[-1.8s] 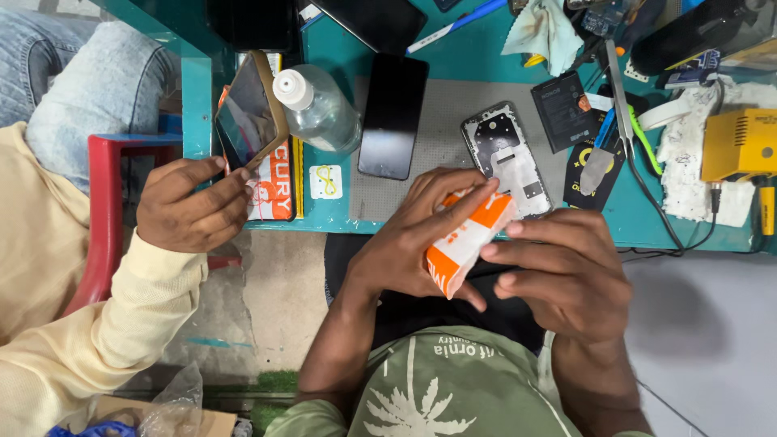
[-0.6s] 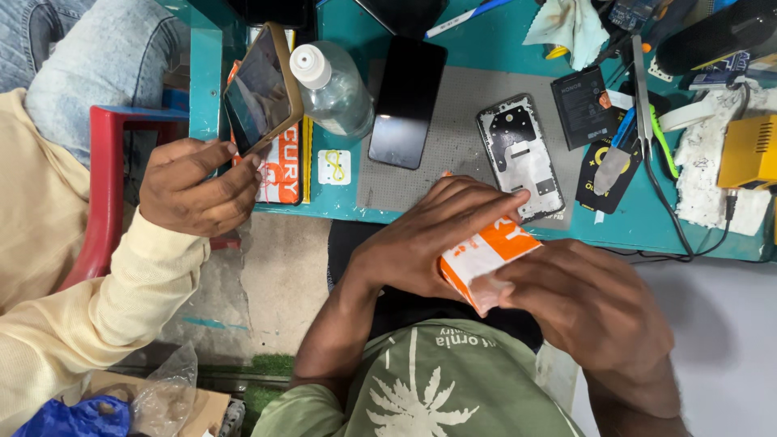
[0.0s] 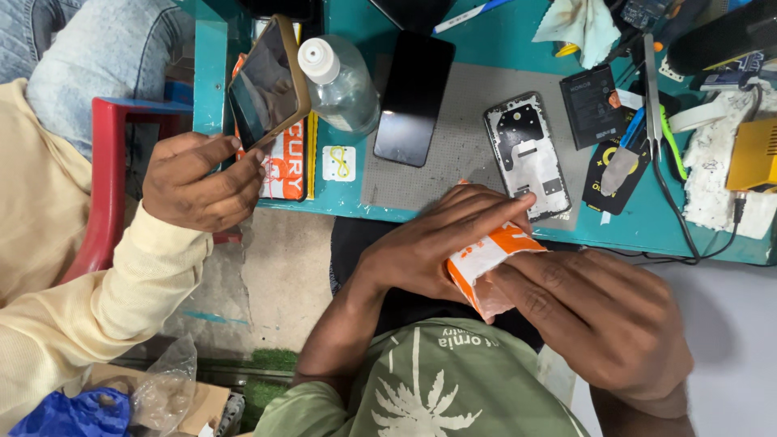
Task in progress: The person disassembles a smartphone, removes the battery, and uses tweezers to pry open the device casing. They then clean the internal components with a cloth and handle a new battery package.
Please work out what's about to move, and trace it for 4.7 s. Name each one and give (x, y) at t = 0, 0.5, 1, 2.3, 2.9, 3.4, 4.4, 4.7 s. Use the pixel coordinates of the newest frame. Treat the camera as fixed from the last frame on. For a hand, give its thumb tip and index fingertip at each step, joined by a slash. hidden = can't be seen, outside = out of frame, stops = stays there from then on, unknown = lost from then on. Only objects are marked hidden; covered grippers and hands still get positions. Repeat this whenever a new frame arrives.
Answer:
orange and white Mercury paper packet: (490, 262) (482, 276) (511, 229) (469, 209) (481, 211) (477, 237) (470, 274) (470, 283)
yellow rubber band: (339, 163) (339, 163) (339, 163) (339, 163) (338, 162) (371, 184) (451, 232) (449, 249)
left hand: (494, 322)/(519, 200) (485, 337)/(516, 205) (484, 240)/(496, 196) (440, 221)/(441, 213) (349, 174)/(331, 164) (378, 202)/(375, 197) (447, 231)/(445, 222) (444, 245)/(444, 236)
right hand: (518, 300)/(508, 264) (535, 298)/(562, 202) (502, 240)/(509, 229) (507, 225)/(512, 180) (492, 215)/(498, 195) (500, 228)/(493, 222) (456, 244)/(451, 219) (460, 253)/(456, 241)

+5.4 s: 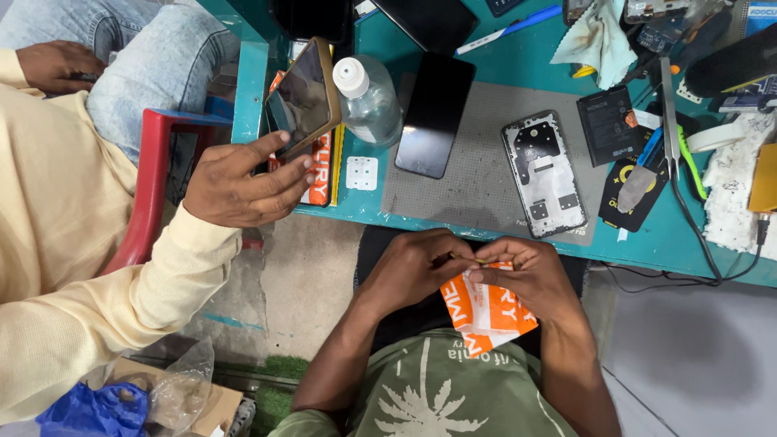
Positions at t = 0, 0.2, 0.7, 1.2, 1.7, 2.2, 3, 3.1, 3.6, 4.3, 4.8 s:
orange and white Mercury paper packet: (488, 308) (495, 314) (507, 254) (510, 228) (475, 248) (470, 228) outside outside outside outside outside
yellow rubber band: (475, 263) (477, 269) (507, 254) (531, 231) (483, 249) hidden hidden hidden hidden hidden hidden
phone display panel with black front and grey back: (435, 115) (435, 115) hidden hidden hidden hidden hidden hidden hidden (435, 116) (469, 106)
left hand: (469, 264)/(467, 256) (464, 273)/(452, 273) (478, 310)/(470, 299) (492, 300)/(500, 272) (466, 249)/(456, 214) (463, 224)/(452, 195) (438, 188)/(433, 175) (441, 189)/(436, 176) (439, 187)/(433, 173) (422, 182)/(401, 157) (427, 183)/(400, 150)
right hand: (477, 274)/(476, 260) (486, 280)/(488, 272) (525, 222)/(531, 217) (531, 205)/(541, 200) (486, 241)/(481, 228) (477, 267)/(476, 201) (359, 11)/outside (330, 6)/outside (345, 29)/outside (442, 117)/(465, 50) (503, 89)/(516, 50)

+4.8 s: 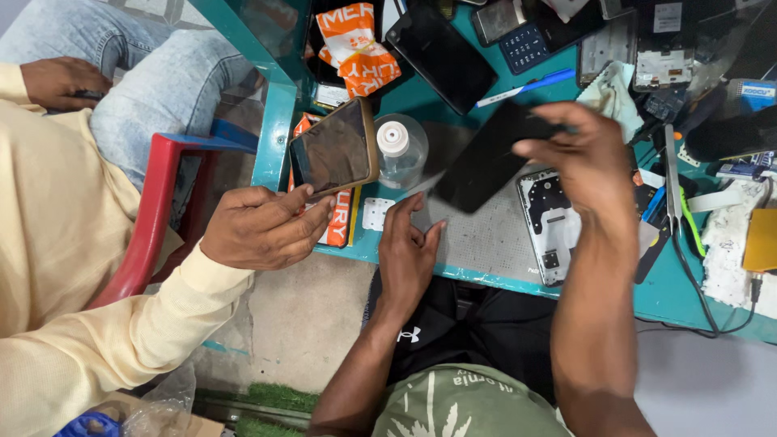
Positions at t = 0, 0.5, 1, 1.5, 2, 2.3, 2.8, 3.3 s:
phone display panel with black front and grey back: (488, 157) (462, 84) (451, 90) stops
opened smartphone frame: (550, 226) (550, 226) (550, 226) (552, 214) (518, 226) (510, 227) (510, 220) (508, 217)
long metal tweezers: (671, 177) (671, 177) (671, 177) (671, 177) (671, 177) (671, 177) (670, 168) (682, 165)
left hand: (442, 225)/(418, 193) (431, 219)/(413, 200) (422, 208)/(389, 196) (462, 227)/(453, 209) (501, 306)/(512, 173) (500, 307)/(531, 178) (500, 294)/(523, 184) (496, 291)/(515, 185)
right hand: (523, 145)/(537, 110) (481, 130)/(471, 124) (458, 165)/(447, 137) (520, 251)/(602, 212) (514, 252)/(559, 214) (500, 254)/(549, 212) (607, 200)/(615, 208) (681, 196)/(673, 193)

